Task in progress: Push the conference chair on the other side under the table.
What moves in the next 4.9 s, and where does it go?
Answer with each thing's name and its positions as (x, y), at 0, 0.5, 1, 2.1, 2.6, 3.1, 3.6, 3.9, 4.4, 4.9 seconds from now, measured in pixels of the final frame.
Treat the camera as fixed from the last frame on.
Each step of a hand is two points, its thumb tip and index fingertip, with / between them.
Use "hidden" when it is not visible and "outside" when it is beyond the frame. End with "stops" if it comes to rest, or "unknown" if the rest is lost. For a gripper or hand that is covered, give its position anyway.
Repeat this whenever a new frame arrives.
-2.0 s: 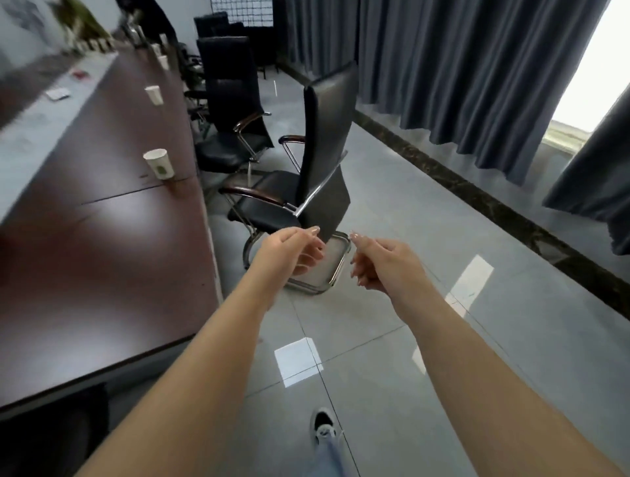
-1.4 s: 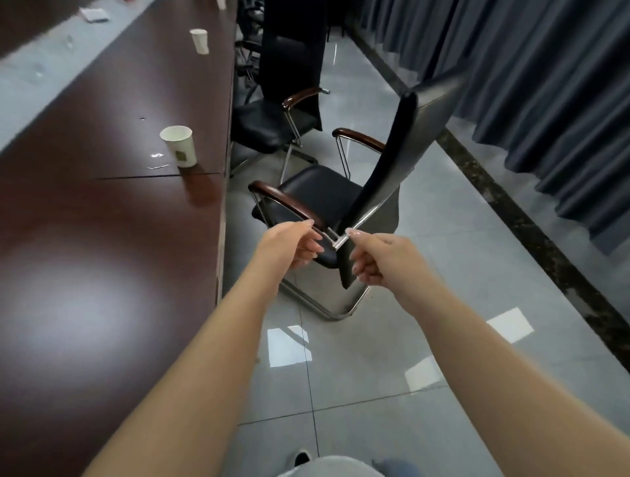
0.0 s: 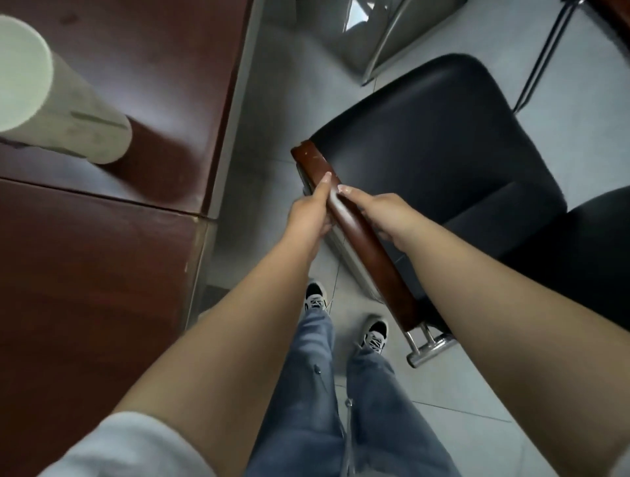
black conference chair with wooden armrests: (502, 216) (502, 223) (531, 281) (516, 282) stops
left hand: (329, 175)/(336, 194) (334, 197)/(336, 212) (371, 315)/(373, 319) outside unknown
right hand: (335, 185)/(343, 215) (334, 209)/(345, 241) (375, 329)/(390, 337) outside unknown

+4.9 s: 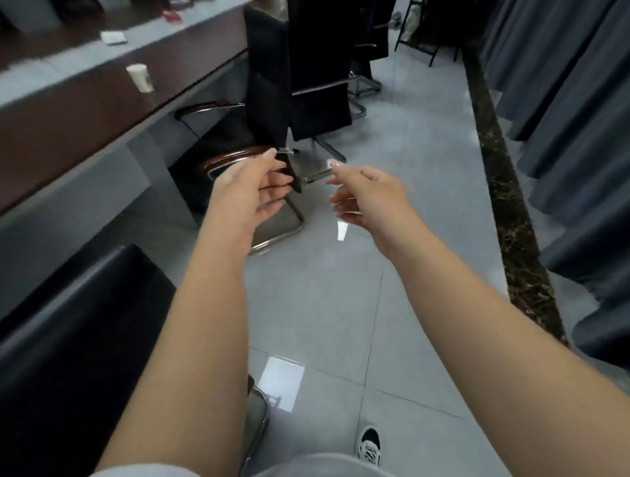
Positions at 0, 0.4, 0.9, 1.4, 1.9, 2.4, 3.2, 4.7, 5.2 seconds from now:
black conference chair with wooden armrests: (79, 384) (79, 384) (79, 384) (79, 384) (79, 384) (127, 376) (135, 330) (138, 341) (138, 341)
left hand: (273, 151)/(284, 162) (249, 119)/(258, 120) (106, 91)/(121, 95) (28, 208)/(43, 207) (90, 287)/(110, 284) (126, 291)/(156, 296) (127, 248)/(157, 258) (193, 133)/(191, 135) (279, 135)/(275, 127)
right hand: (326, 159)/(327, 182) (279, 112)/(282, 129) (122, 87)/(134, 100) (33, 188)/(51, 196) (100, 271)/(122, 269) (121, 285)/(130, 287) (116, 247)/(127, 249) (189, 118)/(194, 124) (248, 100)/(256, 108)

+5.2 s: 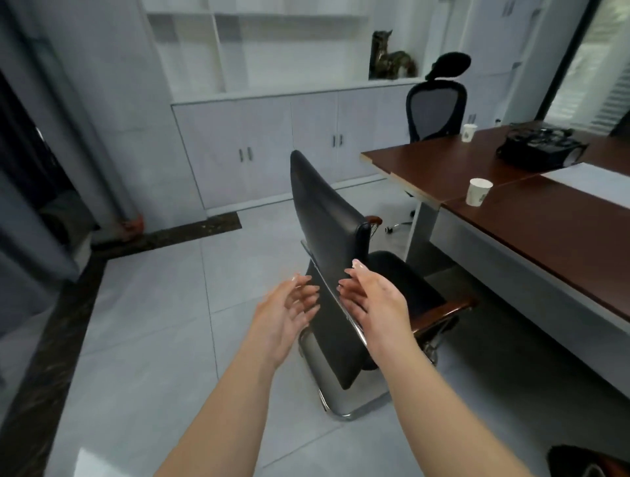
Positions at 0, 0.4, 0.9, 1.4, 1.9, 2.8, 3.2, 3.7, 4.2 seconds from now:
black conference chair with wooden armrests: (340, 275) (340, 275) (340, 275) (340, 275) (340, 275) (324, 261) (321, 254) (331, 232) (317, 237)
left hand: (300, 277)/(313, 282) (236, 141)/(246, 153) (218, 60)/(229, 76) (294, 65)/(297, 77) (306, 132)/(308, 140) (294, 176)/(301, 172) (288, 171)/(308, 166) (318, 153)/(328, 146) (299, 168)/(315, 159)
right hand: (351, 265)/(344, 273) (273, 148)/(266, 156) (256, 56)/(258, 66) (301, 62)/(304, 70) (308, 150)/(322, 157) (307, 190)/(331, 190) (316, 188)/(340, 187) (330, 163)/(352, 162) (311, 176)/(337, 183)

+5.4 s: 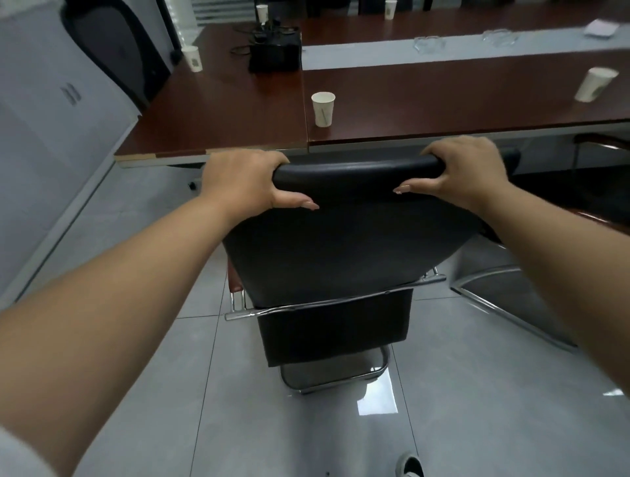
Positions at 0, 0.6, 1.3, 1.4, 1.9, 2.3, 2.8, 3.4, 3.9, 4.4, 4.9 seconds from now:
black conference chair with wooden armrests: (340, 270) (320, 255) (320, 260) (321, 259) (322, 261) (313, 252) stops
left hand: (315, 202)/(284, 168) (283, 181)/(259, 154) (273, 185)/(252, 158) (274, 186)/(252, 160) (275, 176)/(240, 142) (359, 226)/(371, 218) (616, 249)/outside outside outside (613, 188)/(622, 198) (601, 209)/(603, 223)
right hand: (394, 178)/(418, 160) (353, 171)/(381, 146) (345, 173)/(379, 163) (346, 171)/(379, 161) (352, 180)/(373, 138) (409, 235)/(410, 230) outside outside outside outside (624, 207)/(617, 215)

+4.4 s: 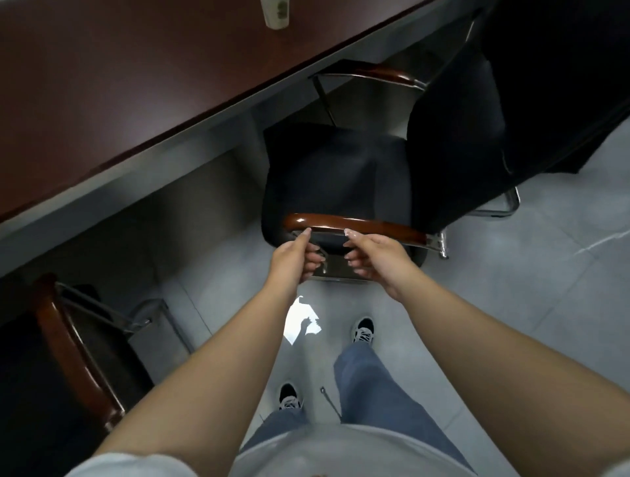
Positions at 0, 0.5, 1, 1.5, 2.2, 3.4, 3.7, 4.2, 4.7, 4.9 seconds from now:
black conference chair with wooden armrests: (413, 177) (413, 177) (393, 183) (361, 207) (322, 222) (359, 237) stops
left hand: (307, 228)/(318, 248) (331, 214)/(339, 230) (336, 220)/(340, 229) (254, 214)/(256, 225) (194, 224)/(195, 228) outside (582, 19)/(622, 53) outside outside outside
right hand: (344, 230)/(343, 244) (350, 206)/(349, 213) (353, 218)/(372, 239) (270, 225)/(293, 256) (208, 240)/(233, 273) outside outside outside outside outside

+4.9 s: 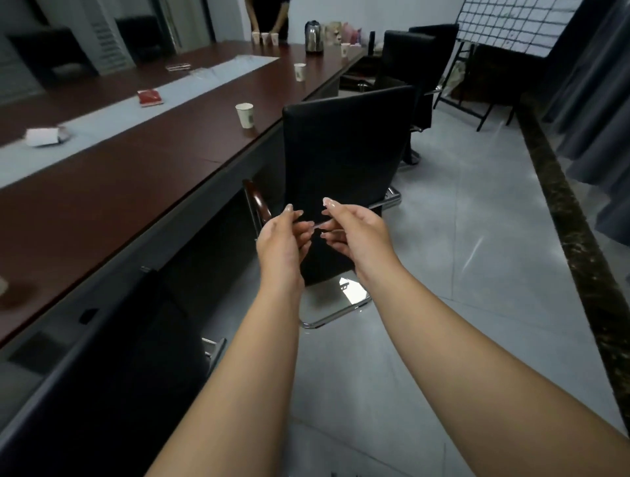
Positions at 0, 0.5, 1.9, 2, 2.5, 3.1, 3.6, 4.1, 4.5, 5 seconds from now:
black conference chair with wooden armrests: (113, 393) (113, 393) (113, 393) (113, 393) (150, 381) (200, 412) (185, 453) stops
left hand: (290, 207)/(303, 211) (218, 202)/(230, 203) (161, 338)/(168, 351) (164, 340)/(173, 354) (183, 335)/(200, 339) (228, 334)/(239, 334) (239, 297)/(243, 285) (300, 251)/(305, 239) (298, 317)/(298, 302) outside
right hand: (324, 199)/(320, 208) (253, 177)/(255, 185) (162, 322)/(178, 323) (161, 332)/(178, 333) (182, 334)/(196, 336) (224, 325)/(236, 329) (235, 276)/(242, 277) (299, 220)/(310, 227) (298, 257)/(316, 257) (101, 375)/(128, 377)

